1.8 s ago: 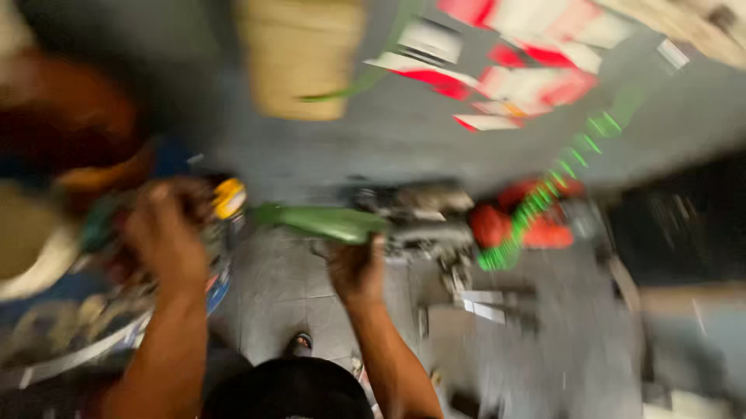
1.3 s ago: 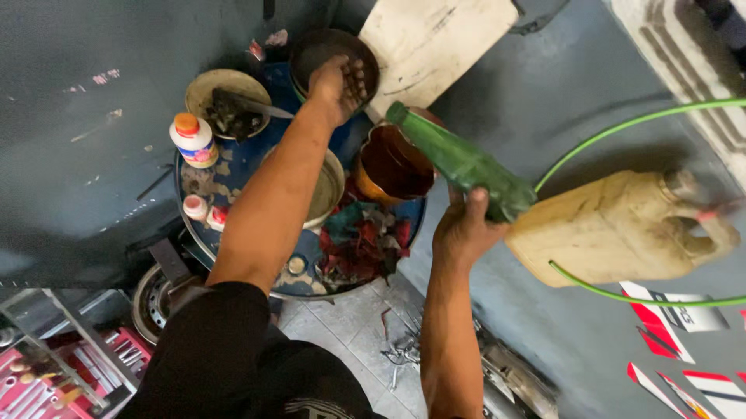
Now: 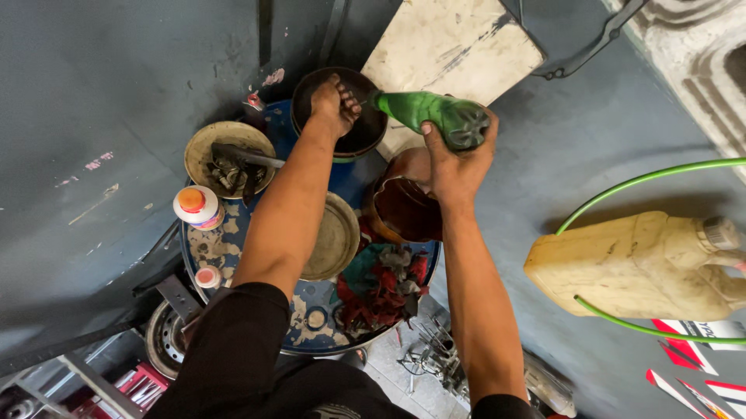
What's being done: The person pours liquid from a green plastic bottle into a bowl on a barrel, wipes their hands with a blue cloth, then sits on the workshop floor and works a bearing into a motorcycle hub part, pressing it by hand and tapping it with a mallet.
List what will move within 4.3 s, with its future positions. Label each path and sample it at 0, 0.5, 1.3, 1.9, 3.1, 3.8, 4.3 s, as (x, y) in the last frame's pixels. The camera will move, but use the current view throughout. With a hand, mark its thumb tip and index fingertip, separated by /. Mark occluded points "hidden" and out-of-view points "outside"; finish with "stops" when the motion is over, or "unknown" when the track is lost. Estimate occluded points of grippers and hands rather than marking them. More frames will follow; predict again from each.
green plastic bottle: (434, 116) (426, 113) (439, 107) (436, 111) (437, 122) (413, 95) (325, 39)
left hand: (339, 60)/(341, 79) (334, 48)/(352, 72) (342, 67)/(360, 70) (346, 66)/(356, 70) (351, 63)/(388, 77) (377, 67)/(372, 41) (351, 59)/(330, 38)
right hand: (426, 125)/(465, 107) (417, 126)/(456, 104) (433, 116)/(471, 101) (429, 119)/(466, 105) (428, 139)/(471, 118) (392, 108)/(435, 74) (403, 42)/(378, 40)

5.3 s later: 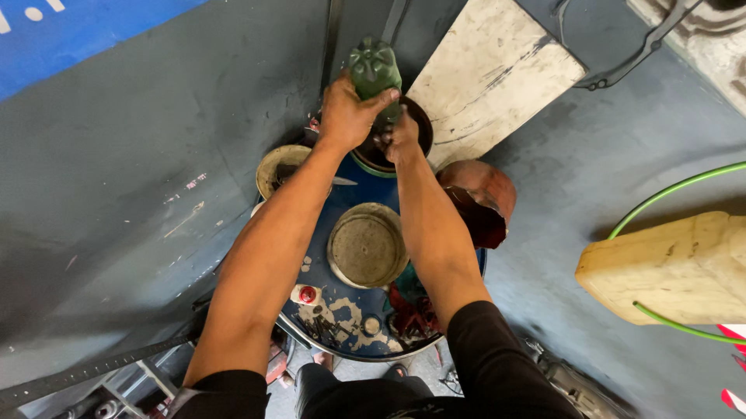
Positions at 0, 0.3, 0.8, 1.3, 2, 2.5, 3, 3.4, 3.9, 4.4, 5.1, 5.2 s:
green plastic bottle: (375, 74) (370, 68) (383, 77) (378, 67) (378, 77) (367, 76) (379, 91) (359, 82) (354, 89) (356, 99) (340, 84) (340, 85)
left hand: (395, 93)/(380, 80) (390, 88)/(373, 74) (402, 101)/(388, 78) (400, 86)/(381, 71) (395, 100)/(380, 79) (387, 96)/(371, 79) (398, 114)/(386, 91) (381, 91)/(376, 87) (373, 104)/(360, 92) (374, 112)/(367, 112) (355, 75)/(349, 79) (351, 70)/(344, 81)
right hand: (403, 93)/(381, 99) (405, 84)/(364, 93) (425, 82)/(390, 83) (413, 88)/(376, 91) (399, 97)/(397, 103) (388, 89)/(385, 94) (445, 88)/(387, 76) (444, 84)/(380, 72) (454, 75)/(382, 61) (465, 104)/(408, 78) (403, 84)/(384, 96) (405, 80)/(386, 106)

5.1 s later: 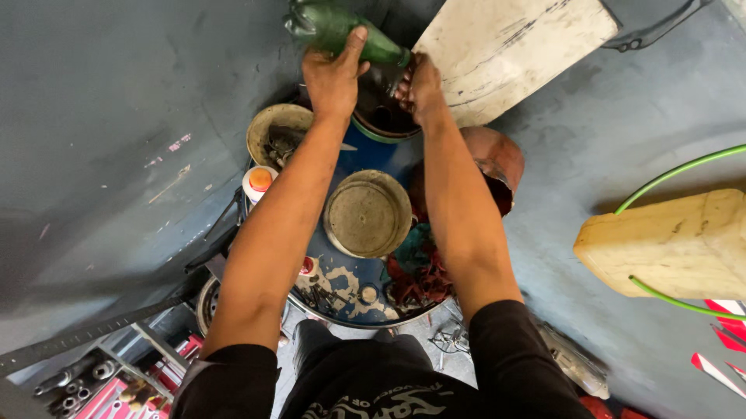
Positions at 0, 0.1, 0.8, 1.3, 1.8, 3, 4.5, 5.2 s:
green plastic bottle: (344, 33) (343, 34) (378, 112) (305, 216) hidden hidden hidden hidden
right hand: (414, 36)/(392, 50) (416, 31)/(393, 61) (395, 100)/(403, 77) (309, 215)/(305, 192) (394, 118)/(387, 113) outside outside outside

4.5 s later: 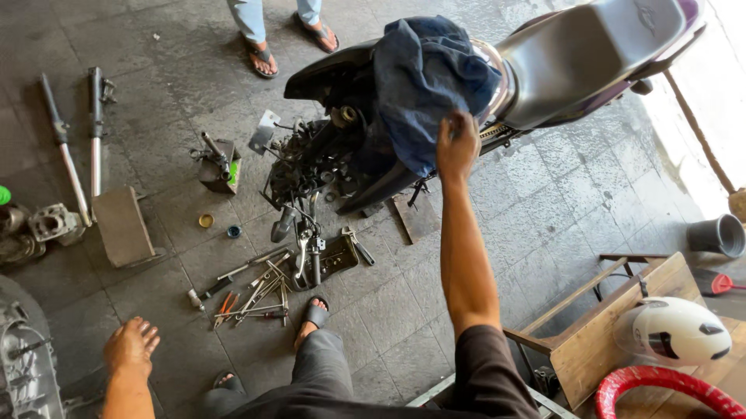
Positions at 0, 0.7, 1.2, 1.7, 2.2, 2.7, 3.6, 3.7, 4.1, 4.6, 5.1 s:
blue cloth: (429, 87) (495, 317) outside outside outside outside outside outside outside outside outside
left hand: (140, 304)/(143, 304) (151, 287)/(158, 287) (273, 402)/(278, 390) outside outside outside outside outside outside outside outside
right hand: (445, 122)/(453, 117) (525, 344)/(523, 348) outside outside outside outside outside outside outside outside outside

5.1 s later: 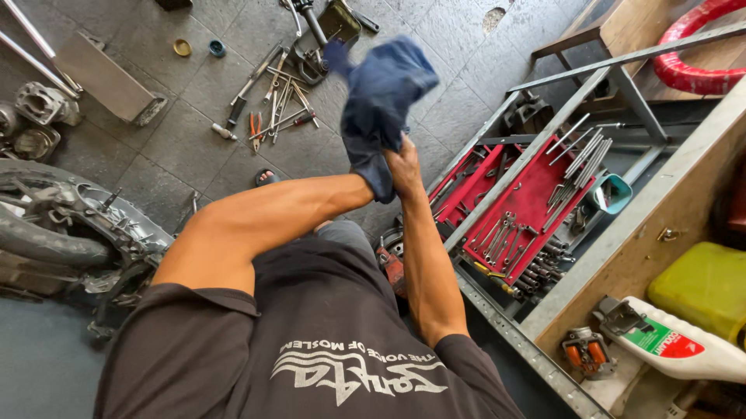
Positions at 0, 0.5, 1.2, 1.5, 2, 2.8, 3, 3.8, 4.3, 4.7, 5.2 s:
blue cloth: (381, 105) (352, 116) (366, 121) (369, 117) (375, 138) (382, 82) (349, 91) (427, 82) outside outside outside
left hand: (388, 157)/(402, 132) (388, 165)/(404, 138) (391, 180)/(392, 144) (360, 109)/(357, 116) (390, 131)/(410, 121) (389, 94)/(392, 89) (353, 59)/(374, 56) (439, 26)/(459, 31) outside outside outside
right hand: (387, 124)/(379, 98) (371, 114)/(361, 94) (363, 118)/(358, 116) (359, 108)/(334, 103) (456, 27)/(461, 7) (374, 103)/(382, 58) (360, 157)/(358, 114) (452, 38)/(444, 54) outside outside outside

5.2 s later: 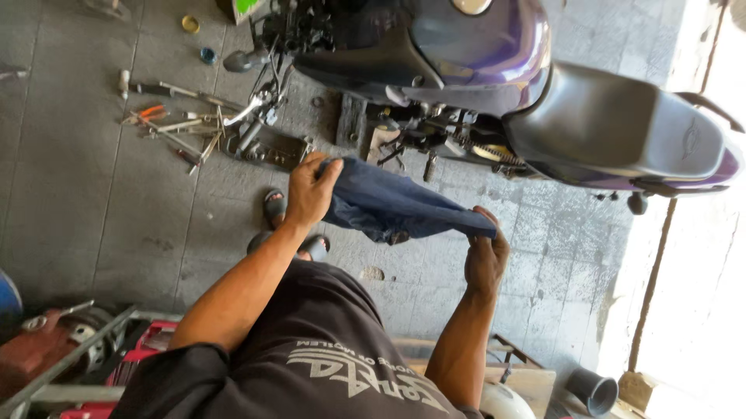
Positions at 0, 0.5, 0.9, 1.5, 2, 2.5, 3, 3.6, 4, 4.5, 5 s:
blue cloth: (396, 206) (443, 155) (482, 31) (438, 28) (436, 10) (419, 5) (419, 5) hidden hidden hidden hidden
metal bearing ring: (317, 102) (317, 102) (317, 102) (317, 102) (317, 102) (317, 102) (317, 102) (317, 102) (317, 102) (313, 114) (308, 127)
left hand: (338, 164)/(335, 172) (351, 131)/(362, 139) (375, 65)/(393, 77) (433, 43)/(391, 9) (448, 34)/(393, 11) (252, 125)/(255, 126) (138, 177)/(141, 181) (252, 217)/(256, 210) (258, 218)/(260, 204) (254, 245)/(250, 225) (223, 204)/(226, 187)
right hand: (481, 228)/(476, 217) (572, 127)/(567, 119) outside outside outside (420, 117)/(409, 119) (285, 216)/(291, 213) (271, 174)/(277, 170) (278, 170)/(282, 165) (318, 101)/(325, 101) (307, 136)/(316, 123)

